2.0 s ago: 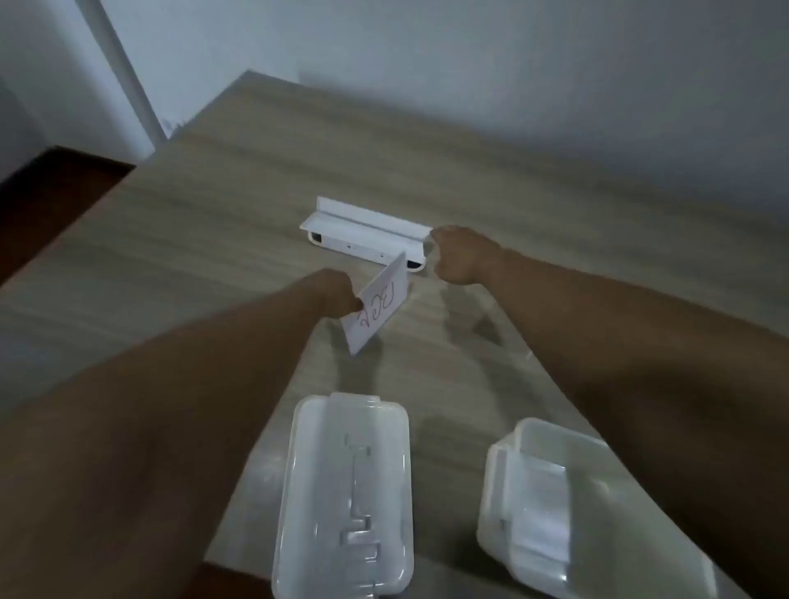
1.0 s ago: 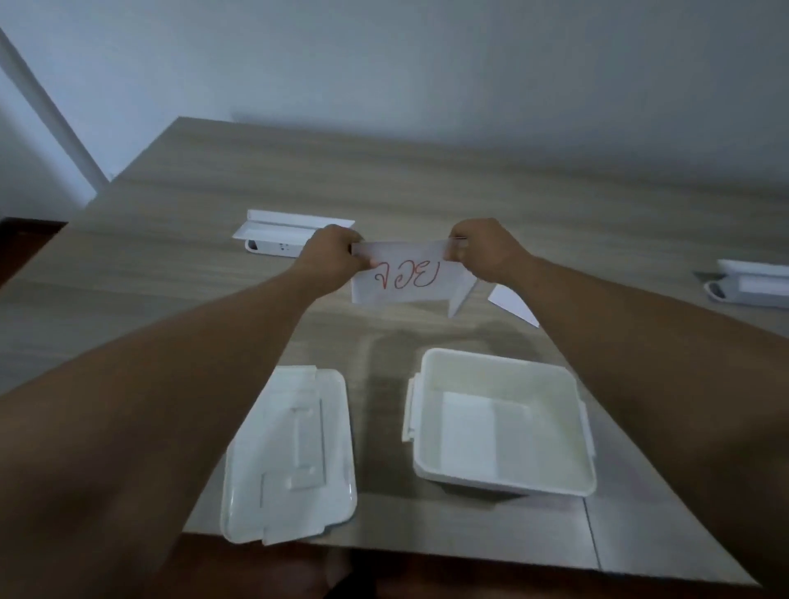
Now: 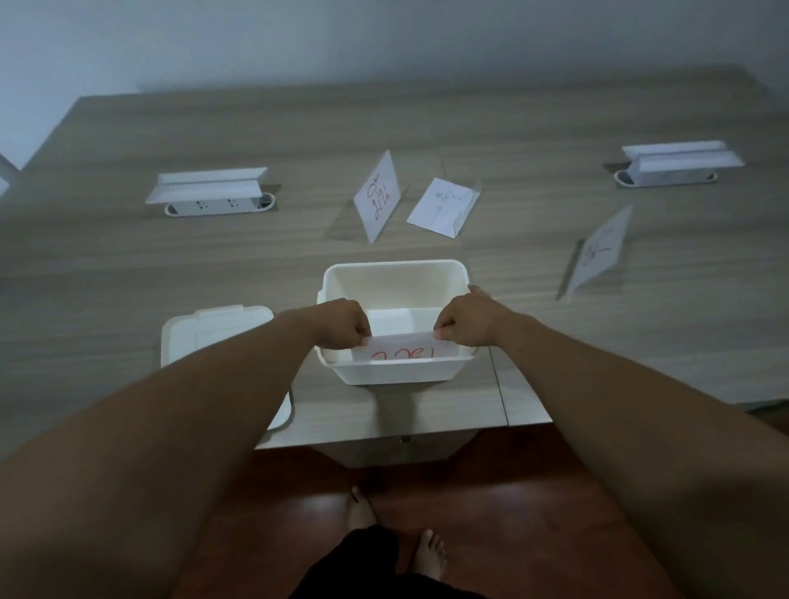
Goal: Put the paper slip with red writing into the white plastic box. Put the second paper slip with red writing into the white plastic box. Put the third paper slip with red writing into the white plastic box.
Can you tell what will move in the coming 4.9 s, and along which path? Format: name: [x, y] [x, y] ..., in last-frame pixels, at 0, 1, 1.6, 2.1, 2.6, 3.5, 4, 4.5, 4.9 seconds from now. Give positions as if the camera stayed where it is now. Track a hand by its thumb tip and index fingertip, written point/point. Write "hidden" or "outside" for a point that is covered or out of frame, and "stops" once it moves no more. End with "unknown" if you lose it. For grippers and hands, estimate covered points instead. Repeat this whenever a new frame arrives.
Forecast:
paper slip with red writing: [599, 251] [617, 228] [586, 183] [448, 213] [402, 302] hidden hidden hidden hidden
paper slip with red writing: [377, 196] [377, 196] [377, 196] [377, 196] [377, 196] [377, 196] [379, 196] [377, 195] [380, 163]
left hand: [364, 338]/[369, 342] [557, 213]/[537, 223] [564, 168]/[552, 124] [424, 196]/[417, 188] [374, 285]/[364, 287] [376, 263]/[365, 274] [370, 198]/[352, 192] [364, 183]/[360, 187] [353, 146]/[348, 143]
right hand: [436, 330]/[436, 334] [605, 239]/[613, 257] [605, 195]/[602, 204] [490, 203]/[490, 205] [445, 273]/[444, 267] [452, 257]/[452, 275] [467, 195]/[468, 211] [440, 170]/[440, 165] [411, 124]/[419, 98]

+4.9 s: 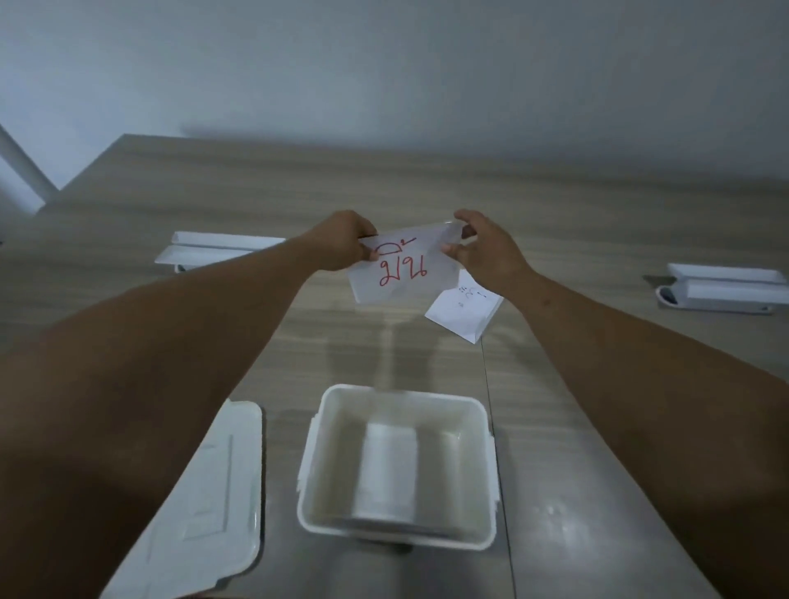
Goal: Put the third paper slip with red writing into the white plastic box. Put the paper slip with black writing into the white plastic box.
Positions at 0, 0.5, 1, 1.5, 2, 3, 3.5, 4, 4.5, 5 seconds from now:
paper slip with red writing: [404, 262] [433, 334] [407, 466] hidden hidden hidden hidden hidden hidden hidden
paper slip with black writing: [465, 309] [465, 309] [465, 309] [465, 309] [465, 309] [471, 294] [468, 291] [445, 315] [417, 366] [404, 475]
left hand: [376, 258]/[372, 250] [385, 342]/[387, 321] [361, 487]/[365, 477] [384, 434]/[379, 437] [399, 311]/[400, 318] [437, 313]/[433, 301] [426, 300]/[433, 270] [380, 315]/[380, 318] [361, 366]/[348, 361] [366, 451]/[364, 442]
right hand: [443, 245]/[457, 214] [497, 321]/[490, 318] [470, 498]/[463, 484] [451, 471]/[444, 467] [505, 358]/[498, 361] [491, 321]/[492, 322] [523, 301]/[519, 310] [489, 305]/[488, 315] [463, 356]/[474, 369] [458, 474]/[483, 484]

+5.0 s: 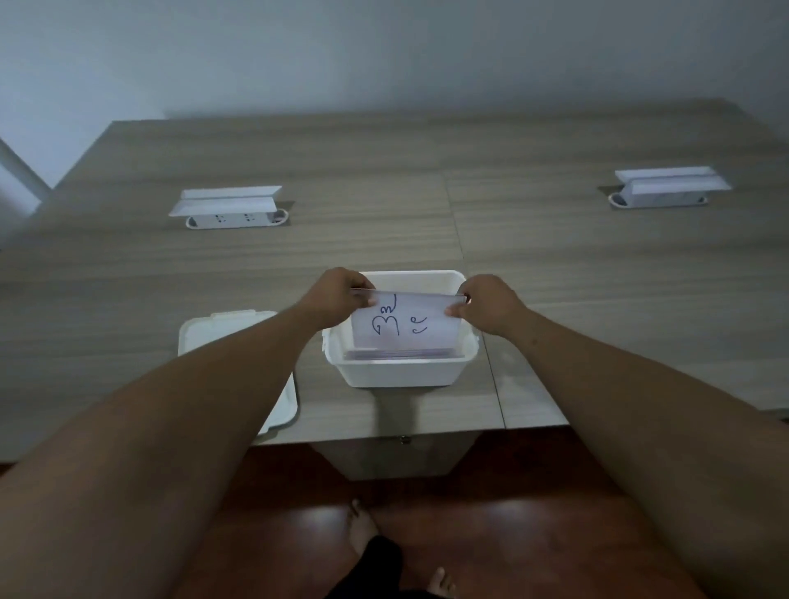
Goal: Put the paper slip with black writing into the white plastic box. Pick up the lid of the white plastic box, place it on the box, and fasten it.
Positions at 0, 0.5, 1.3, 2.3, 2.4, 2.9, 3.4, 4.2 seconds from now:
white plastic lid: [234, 352] [234, 352] [234, 352] [185, 299] [191, 279] [287, 209] [383, 287] [401, 313]
left hand: [374, 300]/[372, 297] [356, 293]/[352, 296] [190, 333]/[185, 326] [187, 297]/[192, 294] [189, 281]/[196, 271] [212, 224]/[227, 254] [325, 261]/[325, 278] [346, 279]/[337, 297]
right hand: [446, 309]/[466, 313] [438, 316]/[449, 312] [290, 320]/[299, 306] [210, 334]/[243, 310] [233, 326]/[250, 294] [357, 223]/[362, 232] [464, 254]/[456, 259] [460, 295]/[461, 301]

